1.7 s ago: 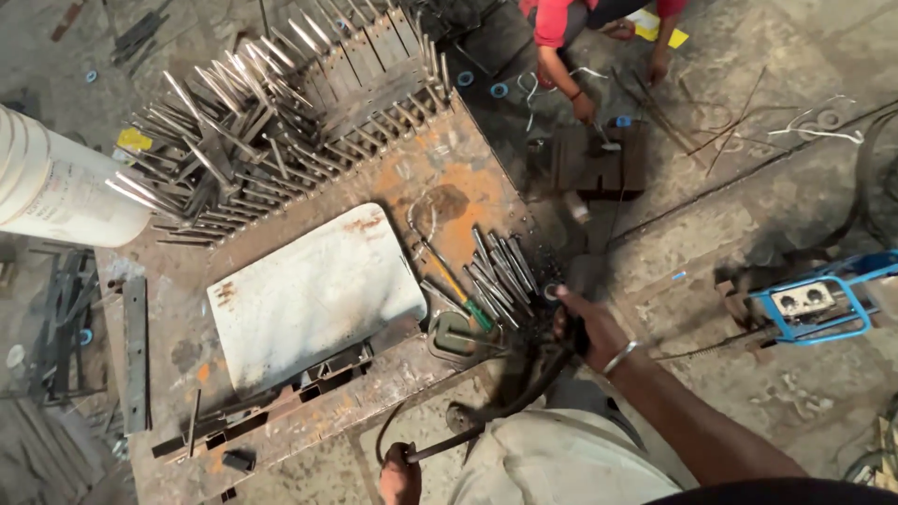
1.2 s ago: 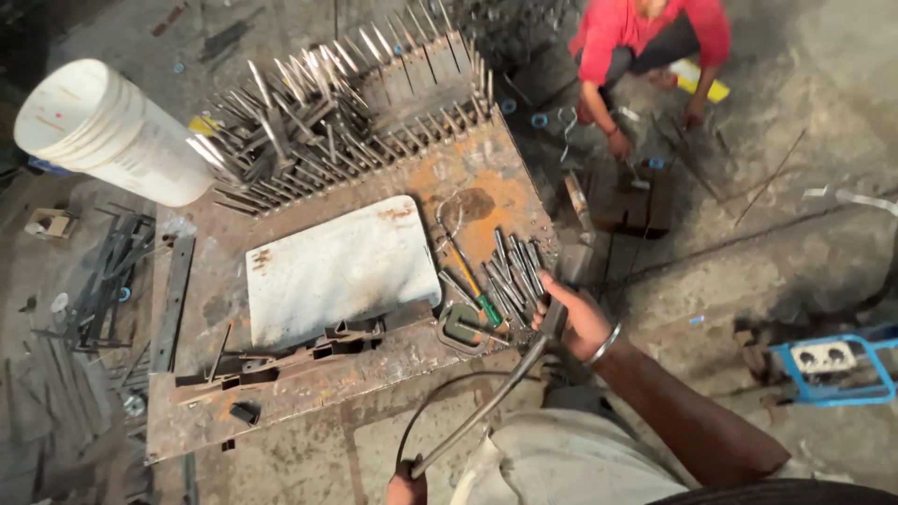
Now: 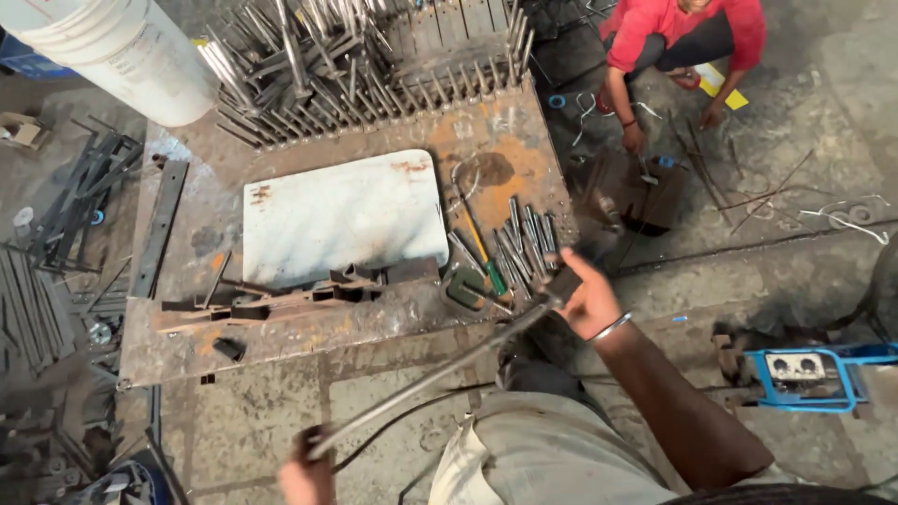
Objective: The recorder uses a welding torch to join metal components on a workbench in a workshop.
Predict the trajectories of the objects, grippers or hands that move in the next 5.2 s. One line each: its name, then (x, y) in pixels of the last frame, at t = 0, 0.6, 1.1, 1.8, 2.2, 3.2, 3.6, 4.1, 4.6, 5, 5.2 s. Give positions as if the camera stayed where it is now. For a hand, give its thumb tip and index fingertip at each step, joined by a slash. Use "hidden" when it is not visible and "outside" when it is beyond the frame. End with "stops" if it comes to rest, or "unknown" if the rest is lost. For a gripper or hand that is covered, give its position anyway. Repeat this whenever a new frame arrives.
black welding torch with cable: (572, 272) (588, 179) (620, 129) (533, 135) (497, 169) (414, 212) (407, 216) stops
left hand: (317, 435)/(313, 430) (390, 346)/(381, 345) (401, 394)/(393, 382) (388, 425)/(379, 422) (407, 391)/(397, 395) (409, 345)/(402, 353) (408, 353)/(403, 352) (410, 348)/(402, 353) (413, 363)/(407, 364) (411, 358)/(406, 357) (414, 368)/(406, 363)
right hand: (567, 252)/(551, 259) (580, 167)/(579, 172) (644, 100)/(606, 111) (536, 93)/(518, 116) (489, 163)/(499, 191) (399, 206)/(432, 223) (397, 214)/(436, 218) (392, 210)/(425, 219) (395, 214)/(432, 219) (391, 212)/(416, 224) (395, 212)/(427, 227)

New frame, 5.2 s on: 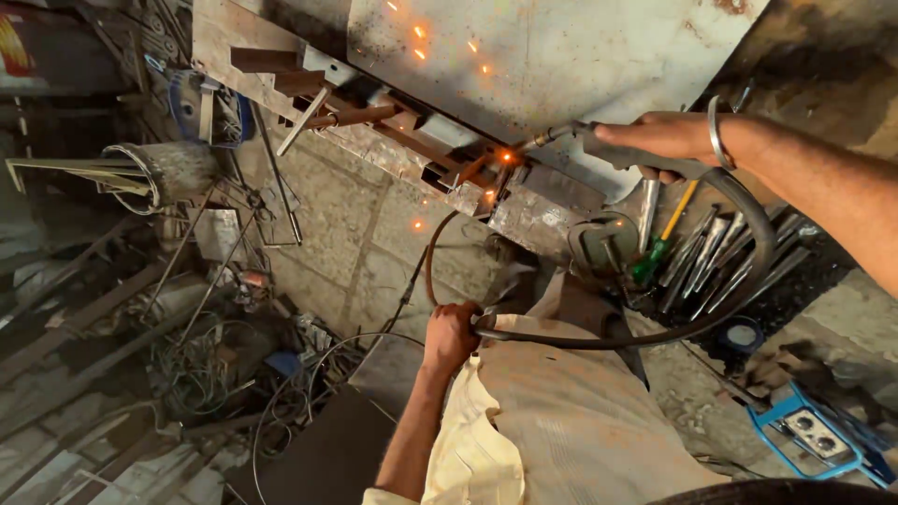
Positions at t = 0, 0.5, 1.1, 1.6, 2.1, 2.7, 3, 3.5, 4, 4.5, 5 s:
black welding torch with cable: (612, 147) (613, 153) (612, 153) (612, 159) (615, 166) (608, 182) (606, 198) (583, 228) (565, 252) (561, 258) (555, 263)
left hand: (481, 327)/(478, 313) (487, 318)/(479, 309) (482, 321)/(478, 311) (486, 315)/(479, 309) (478, 319)/(473, 310) (467, 324)/(463, 312) (463, 324)/(454, 317) (408, 332)/(403, 323) (381, 336)/(375, 329) (376, 339)/(372, 335) (372, 343)/(369, 340)
right hand: (600, 137)/(626, 170) (605, 145)/(635, 178) (601, 145)/(618, 172) (600, 151)/(614, 174) (610, 160)/(636, 195) (603, 176)/(624, 205) (604, 194)/(612, 224) (584, 224)/(582, 250) (566, 244)/(565, 271) (557, 250)/(556, 268) (554, 258)/(550, 270)

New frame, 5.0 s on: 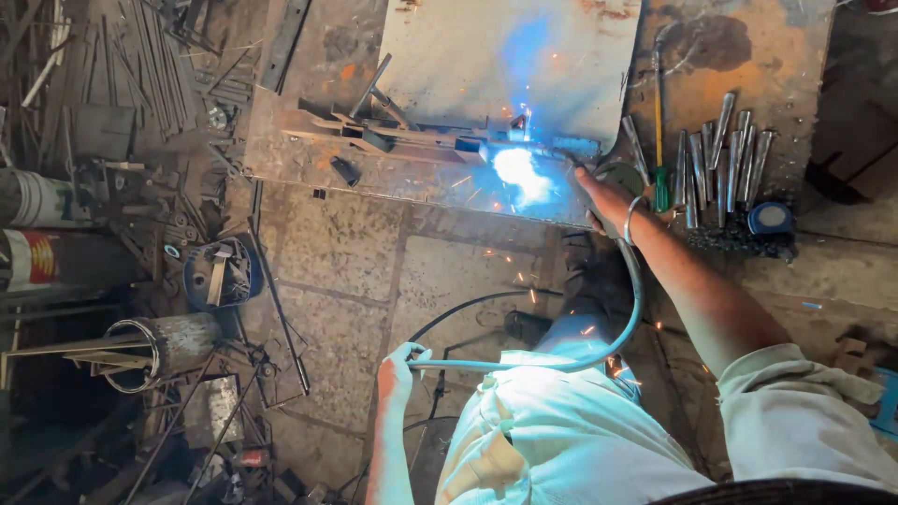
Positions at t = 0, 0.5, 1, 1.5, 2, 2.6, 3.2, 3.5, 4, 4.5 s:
black welding torch with cable: (582, 180) (578, 181) (577, 183) (576, 186) (578, 186) outside outside (660, 158) (528, 211) (488, 203)
left hand: (428, 351)/(423, 355) (427, 358)/(421, 360) (426, 358)/(420, 362) (425, 357)/(417, 360) (423, 355)/(416, 355) (435, 315)/(432, 303) (496, 255)/(495, 235) (450, 228)/(453, 212) (460, 195)/(465, 181) (466, 180)/(462, 176)
right hand: (580, 170)/(580, 195) (577, 170)/(578, 202) (576, 175)/(577, 210) (574, 177)/(577, 211) (575, 189)/(575, 215) outside outside (649, 179)/(634, 184) (518, 221)/(521, 220) (484, 213)/(476, 206)

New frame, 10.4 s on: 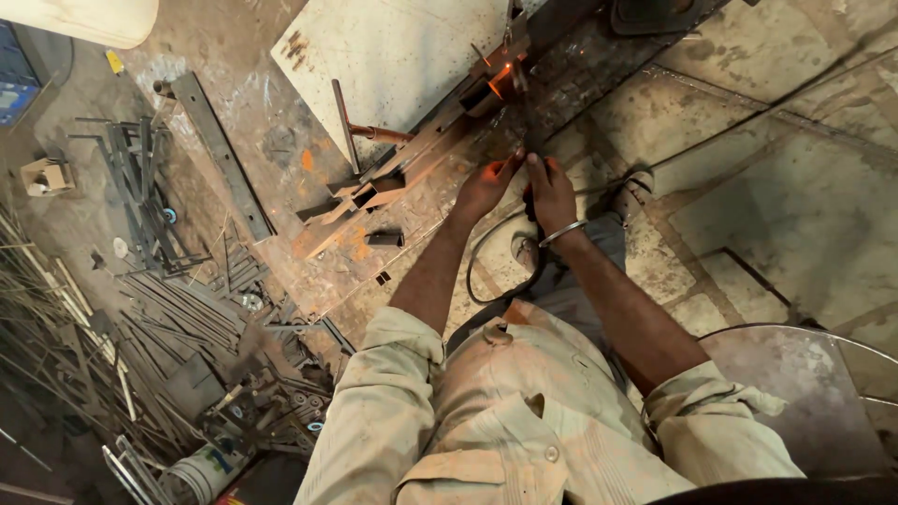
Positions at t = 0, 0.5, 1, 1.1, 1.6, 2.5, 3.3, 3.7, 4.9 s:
black welding torch with cable: (533, 143) (533, 142) (533, 143) (533, 142) (534, 143) (646, 145) (454, 170) (437, 185) (360, 277)
left hand: (521, 155)/(516, 172) (518, 164)/(523, 168) (518, 156)/(518, 174) (519, 156)/(513, 179) (519, 156)/(517, 170) (529, 228)/(521, 209) (451, 287)/(470, 291) (478, 296)/(486, 278) (323, 303)/(334, 302)
right hand: (531, 155)/(529, 173) (530, 156)/(530, 174) (530, 155)/(530, 171) (530, 155)/(530, 172) (529, 156)/(529, 171) (659, 152)/(619, 155) (437, 237)/(401, 267) (406, 224)/(422, 242) (290, 336)/(312, 302)

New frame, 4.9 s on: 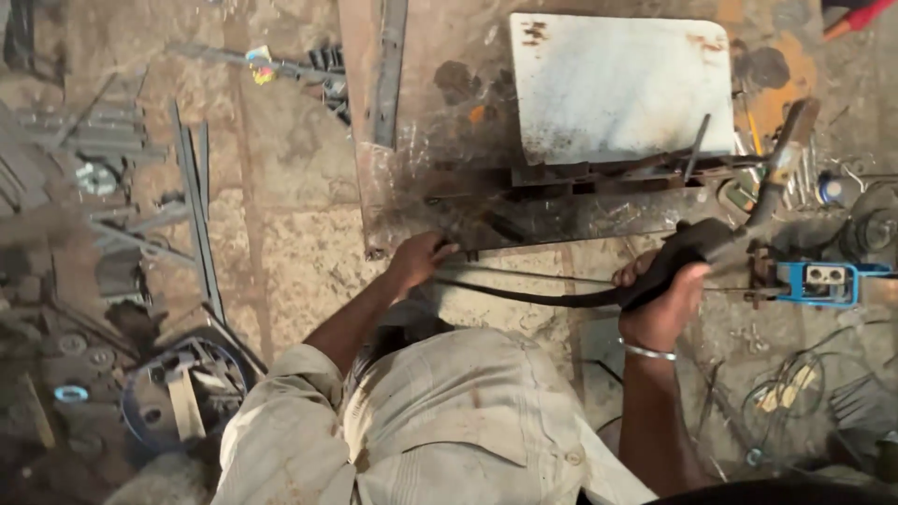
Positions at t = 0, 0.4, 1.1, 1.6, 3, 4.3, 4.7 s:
black welding torch with cable: (688, 255) (676, 245) (596, 104) (539, 89) (556, 63) stops
short shiny steel rod: hidden hidden hidden hidden (790, 141) (531, 149) (522, 152)
left hand: (456, 250)/(446, 253) (536, 347)/(539, 320) (632, 287)/(610, 286) (599, 242)/(567, 231) (567, 227)/(535, 219) (528, 166)/(528, 146) (533, 166)/(522, 150)
right hand: (708, 272)/(661, 252) (704, 263)/(670, 251) (616, 147)/(616, 143) (723, 289)/(696, 264) (811, 146)/(812, 145) (547, 150)/(547, 145) (540, 219)/(543, 213)

